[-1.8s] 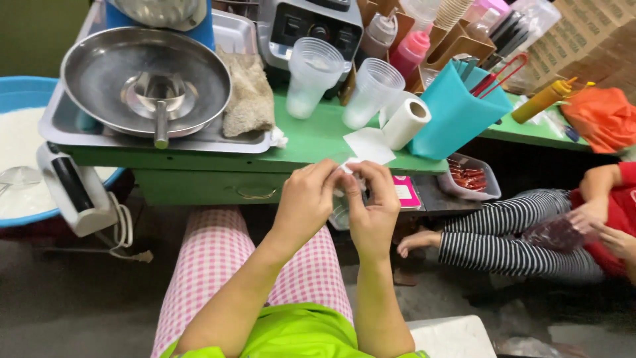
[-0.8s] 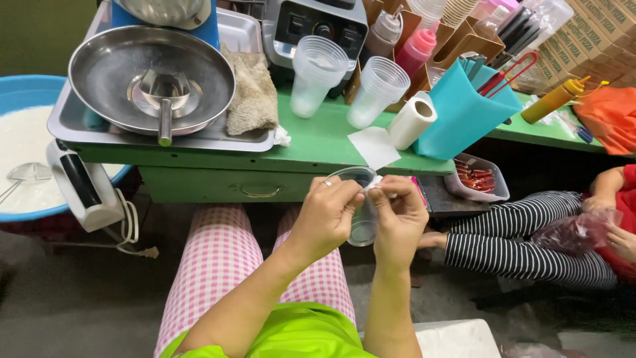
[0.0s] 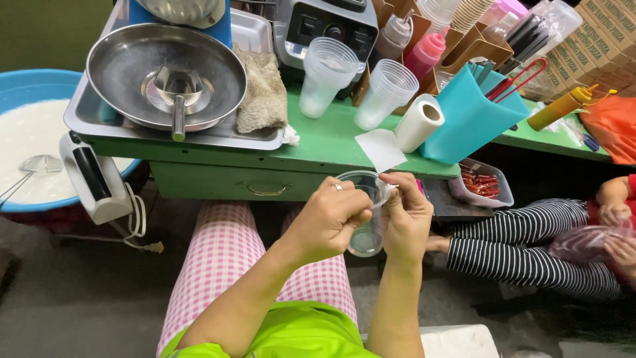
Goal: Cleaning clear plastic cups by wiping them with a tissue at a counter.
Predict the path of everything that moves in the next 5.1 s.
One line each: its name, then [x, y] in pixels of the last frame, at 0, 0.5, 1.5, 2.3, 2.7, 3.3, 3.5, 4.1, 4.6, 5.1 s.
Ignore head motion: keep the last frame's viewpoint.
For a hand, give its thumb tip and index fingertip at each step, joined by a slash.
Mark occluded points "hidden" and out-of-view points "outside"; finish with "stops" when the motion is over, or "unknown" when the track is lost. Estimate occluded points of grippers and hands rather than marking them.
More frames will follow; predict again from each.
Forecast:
clear plastic cup: [363, 212] [351, 207] [356, 214] [361, 209] [364, 214] [364, 224] [370, 232] [348, 216] [352, 213] [355, 213]
crumpled white tissue: [386, 188] [379, 193] [371, 187] [375, 198] [381, 201] [391, 207] [391, 203] [379, 200] [368, 198] [377, 189]
left hand: [372, 210]/[363, 223] [367, 211]/[354, 202] [362, 196]/[352, 215] [367, 202]/[360, 216] [370, 207]/[362, 221] [370, 234]/[358, 243] [369, 246]/[360, 254] [363, 205]/[347, 210] [361, 204]/[350, 217] [355, 208]/[346, 224]
right hand: [390, 186]/[381, 176] [380, 188]/[375, 186] [370, 186]/[376, 188] [368, 200]/[377, 200] [374, 203]/[383, 203] [396, 205]/[381, 195] [398, 202]/[386, 199] [359, 201]/[358, 195] [364, 199]/[374, 201] [374, 190]/[380, 184]

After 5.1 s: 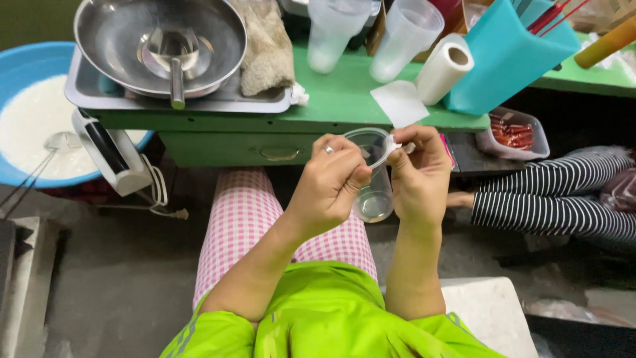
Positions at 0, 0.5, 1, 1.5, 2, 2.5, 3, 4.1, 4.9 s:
clear plastic cup: [371, 173] [370, 172] [359, 157] [359, 155] [385, 187] [355, 158] [393, 200] [298, 148] hidden
crumpled white tissue: [395, 146] [400, 147] [398, 158] [392, 166] [409, 163] [386, 162] [387, 159] [417, 150] [484, 185]
left hand: [369, 169]/[361, 186] [360, 166]/[355, 182] [389, 192]/[364, 200] [380, 182]/[359, 195] [378, 227]/[355, 230] [371, 170]/[353, 179] [372, 224]/[364, 222] [280, 113]/[287, 139] unknown
right hand: [391, 148]/[398, 140] [402, 148]/[393, 148] [403, 159]/[408, 153] [392, 171]/[403, 161] [408, 164]/[405, 155] [385, 164]/[396, 153] [394, 162]/[396, 156] [419, 154]/[419, 146] [491, 191]/[486, 182]

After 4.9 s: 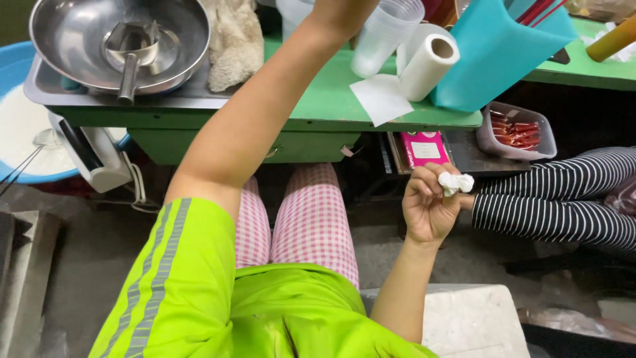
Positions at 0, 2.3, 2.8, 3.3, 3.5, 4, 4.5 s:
clear plastic cup: hidden hidden [410, 122] [377, 147] [357, 150] [347, 154] [336, 165]
crumpled white tissue: [455, 183] [474, 173] [480, 162] [431, 133] [390, 126] [366, 132] [359, 148]
right hand: [461, 190]/[459, 180] [488, 177]/[480, 173] [491, 169]/[496, 162] [436, 133]/[442, 139] [386, 129]/[399, 130] [362, 131]/[374, 142] [351, 149]/[366, 157]

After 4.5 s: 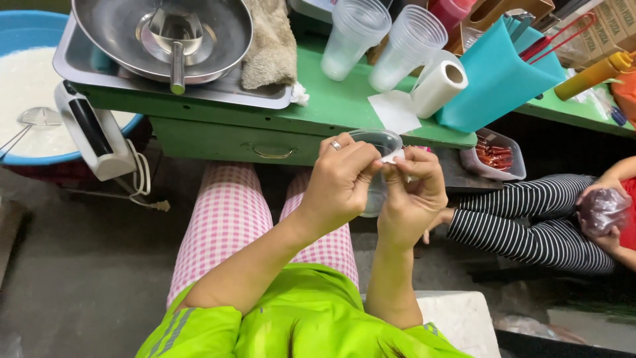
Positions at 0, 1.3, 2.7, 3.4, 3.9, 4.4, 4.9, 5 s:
clear plastic cup: [374, 171] [361, 173] [357, 172] [361, 180] [383, 204] [361, 183] [365, 177] [363, 177]
crumpled white tissue: [394, 157] [376, 163] [379, 164] [387, 173] [405, 168] [394, 173] [396, 166] [393, 168]
left hand: [383, 161]/[378, 173] [374, 164]/[359, 175] [376, 169]/[360, 172] [379, 176]/[356, 195] [386, 226]/[358, 236] [376, 182]/[364, 180] [378, 194]/[360, 198] [375, 194]/[357, 200]
right hand: [386, 157]/[399, 166] [375, 154]/[374, 151] [377, 154]/[374, 151] [379, 166]/[383, 154] [408, 167]/[399, 165] [391, 168]/[387, 162] [400, 167]/[406, 170] [396, 170]/[405, 173]

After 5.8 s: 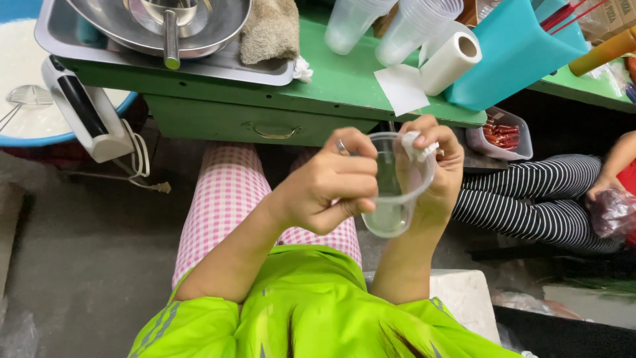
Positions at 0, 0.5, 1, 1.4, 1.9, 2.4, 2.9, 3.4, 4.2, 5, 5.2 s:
clear plastic cup: [394, 182] [377, 145] [392, 168] [414, 197] [422, 215] [367, 169] [366, 156] [359, 147] [375, 122] [368, 122] [362, 122]
crumpled white tissue: [419, 148] [418, 146] [426, 147] [415, 152] [377, 168] [423, 132] [436, 137] [436, 138] [379, 140] [379, 117] [369, 124]
left hand: [374, 211]/[373, 206] [396, 173]/[386, 173] [399, 207]/[394, 213] [369, 216]/[390, 236] [386, 237]/[389, 246] [320, 138]/[340, 159] [319, 119]/[336, 140] [324, 117]/[337, 135] [364, 133]/[359, 141] [359, 137]/[354, 140] [351, 134]/[347, 142]
right hand: [419, 147]/[419, 148] [416, 148]/[423, 152] [428, 148]/[435, 150] [415, 161]/[423, 151] [379, 166]/[381, 163] [424, 137]/[425, 123] [435, 143]/[442, 127] [449, 140]/[447, 132] [378, 141]/[387, 133] [374, 136]/[385, 115] [369, 144]/[372, 121]

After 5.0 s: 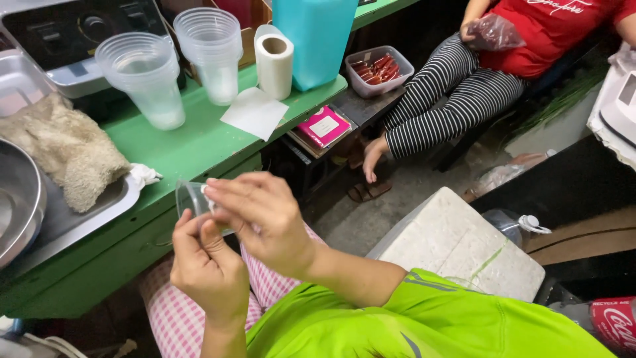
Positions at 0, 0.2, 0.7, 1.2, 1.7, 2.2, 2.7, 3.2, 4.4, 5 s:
clear plastic cup: [204, 204] [198, 208] [191, 222] [244, 259] [216, 195] [244, 180] [202, 68] [220, 38] hidden hidden
crumpled white tissue: [208, 194] [203, 207] [190, 228] [237, 236] [301, 186] [348, 150] [383, 123] [380, 131] [312, 109] [171, 169]
flat white tissue sheet: [254, 112] [254, 112] [254, 112] [254, 112] [254, 112] [254, 112] [254, 112] [254, 112] [268, 100] [253, 58]
left hand: [205, 222]/[211, 221] [197, 225]/[206, 227] [184, 238]/[192, 237] [177, 290]/[200, 283] [228, 231]/[237, 220] [241, 222]/[255, 206] [200, 127]/[218, 114] [202, 28]/[212, 18] [262, 108]/[259, 109] [249, 73]/[241, 72]
right hand: [219, 210]/[208, 191] [219, 221]/[203, 203] [220, 237]/[195, 233] [245, 234]/[229, 222] [245, 207]/[236, 202] [259, 201]/[250, 193] [383, 137]/[375, 123] [385, 140]/[385, 133] [318, 111]/[322, 107] [242, 146]/[238, 145]

